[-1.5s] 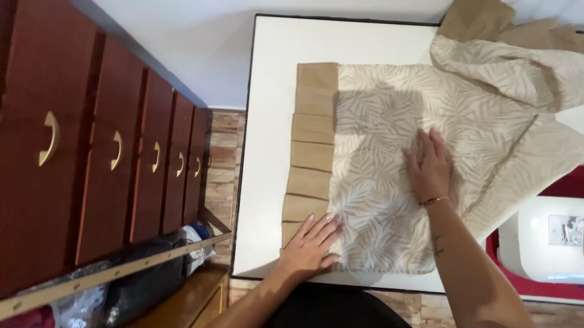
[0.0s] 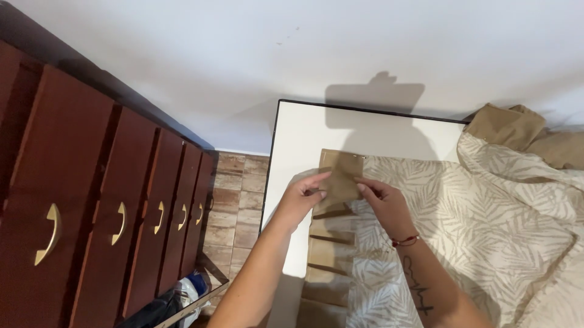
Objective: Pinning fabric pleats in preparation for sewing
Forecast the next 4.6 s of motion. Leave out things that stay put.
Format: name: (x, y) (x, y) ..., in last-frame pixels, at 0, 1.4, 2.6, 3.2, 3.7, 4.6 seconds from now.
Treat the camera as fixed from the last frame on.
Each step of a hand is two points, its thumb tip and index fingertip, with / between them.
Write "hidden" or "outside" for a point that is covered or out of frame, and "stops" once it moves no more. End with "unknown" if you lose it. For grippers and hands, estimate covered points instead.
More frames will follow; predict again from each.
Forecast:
left hand: (326, 193)/(328, 175) (354, 159)/(355, 154) (353, 154)/(352, 153) (350, 151)/(347, 150) (352, 155)/(353, 153) (354, 164)/(357, 160)
right hand: (359, 184)/(357, 179) (366, 161)/(371, 159) (371, 161)/(376, 158) (367, 162)/(370, 160) (364, 162)/(368, 161) (368, 160)/(372, 162)

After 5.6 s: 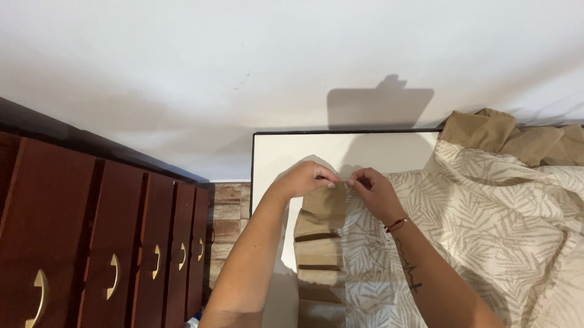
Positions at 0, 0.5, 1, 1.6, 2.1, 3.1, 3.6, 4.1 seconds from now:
left hand: (333, 186)/(339, 183) (332, 186)/(338, 182) (331, 178)/(324, 177) (303, 184)/(291, 170) (309, 209)/(303, 193) (305, 204)/(303, 194) (305, 204)/(306, 193) (310, 208)/(309, 197)
right hand: (347, 181)/(352, 181) (349, 183)/(350, 182) (347, 190)/(341, 180) (359, 190)/(360, 180) (333, 213)/(332, 199) (339, 206)/(333, 198) (342, 209)/(338, 191) (335, 208)/(332, 199)

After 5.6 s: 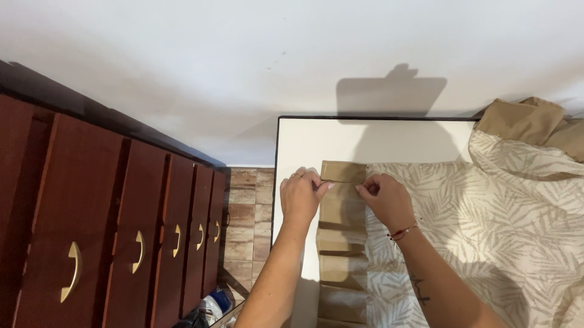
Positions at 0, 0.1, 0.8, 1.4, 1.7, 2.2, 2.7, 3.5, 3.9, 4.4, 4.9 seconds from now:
sewing pin: hidden hidden hidden hidden (418, 217) (406, 200) (367, 185) (365, 189) (363, 189) (359, 190) (364, 187)
left hand: (330, 186)/(320, 188) (329, 187)/(320, 188) (329, 186)/(326, 180) (351, 203)/(358, 189) (351, 207)/(355, 190) (360, 216)/(359, 190) (361, 218)/(360, 193) (364, 217)/(361, 196) (355, 210)/(356, 194) (352, 206)/(355, 196) (353, 210)/(354, 191)
right hand: (358, 188)/(365, 191) (358, 188)/(365, 191) (359, 189)/(366, 188) (412, 198)/(413, 191) (422, 225)/(425, 212) (407, 203)/(408, 197) (375, 191)/(369, 186) (374, 191)/(367, 192) (370, 192)/(367, 189) (366, 192)/(361, 189) (375, 197)/(371, 187)

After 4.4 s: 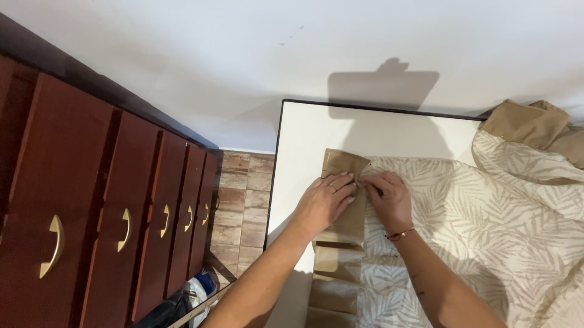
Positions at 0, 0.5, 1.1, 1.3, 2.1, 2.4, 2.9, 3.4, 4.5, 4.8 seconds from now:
left hand: (352, 197)/(355, 187) (352, 201)/(355, 181) (356, 208)/(358, 180) (333, 196)/(327, 175) (328, 216)/(327, 199) (327, 214)/(327, 198) (328, 202)/(324, 191) (330, 207)/(324, 192) (325, 199)/(318, 199) (327, 200)/(317, 200)
right hand: (365, 184)/(361, 180) (375, 189)/(372, 179) (371, 198)/(363, 182) (383, 197)/(382, 184) (355, 215)/(354, 199) (357, 211)/(357, 198) (360, 201)/(359, 202) (357, 211)/(358, 200) (353, 203)/(358, 207) (352, 202)/(358, 207)

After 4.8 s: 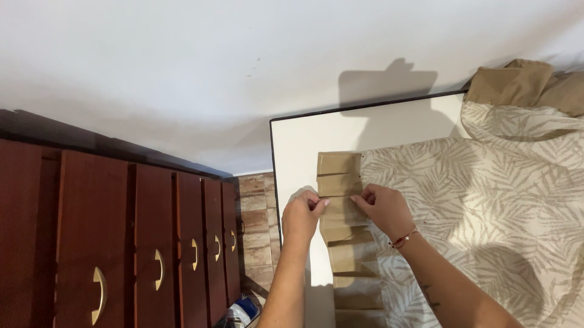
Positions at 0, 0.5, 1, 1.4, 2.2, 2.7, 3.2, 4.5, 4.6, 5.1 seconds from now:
tan pleated trim of leaf-print fabric: (350, 238) (351, 237) (356, 238) (354, 249) stops
sewing pin: hidden hidden hidden hidden (417, 216) (417, 213) (408, 204) (360, 194) stops
left hand: (327, 202)/(319, 204) (323, 203)/(318, 203) (348, 209)/(357, 198) (353, 216)/(355, 197) (358, 217)/(356, 193) (359, 216)/(356, 194) (361, 218)/(355, 196) (366, 226)/(361, 200) (366, 226)/(361, 200) (355, 220)/(352, 204)
right hand: (354, 199)/(362, 202) (355, 199)/(363, 203) (362, 199)/(372, 192) (428, 204)/(425, 192) (427, 222)/(426, 215) (426, 216)/(421, 208) (411, 209)/(410, 202) (367, 195)/(363, 196) stops

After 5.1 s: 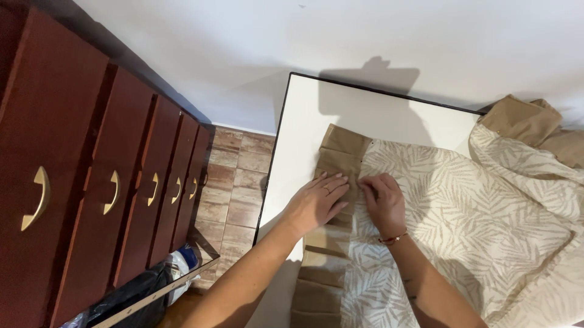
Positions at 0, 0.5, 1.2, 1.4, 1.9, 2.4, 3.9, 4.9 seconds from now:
left hand: (346, 203)/(347, 186) (345, 198)/(348, 189) (346, 202)/(348, 188) (347, 205)/(352, 184) (327, 203)/(331, 185) (324, 212)/(315, 182) (323, 206)/(315, 197) (341, 213)/(350, 208)
right hand: (362, 186)/(361, 182) (360, 186)/(359, 183) (363, 194)/(363, 182) (360, 196)/(361, 185) (377, 207)/(379, 192) (345, 223)/(357, 204) (349, 205)/(354, 211) (346, 206)/(354, 213)

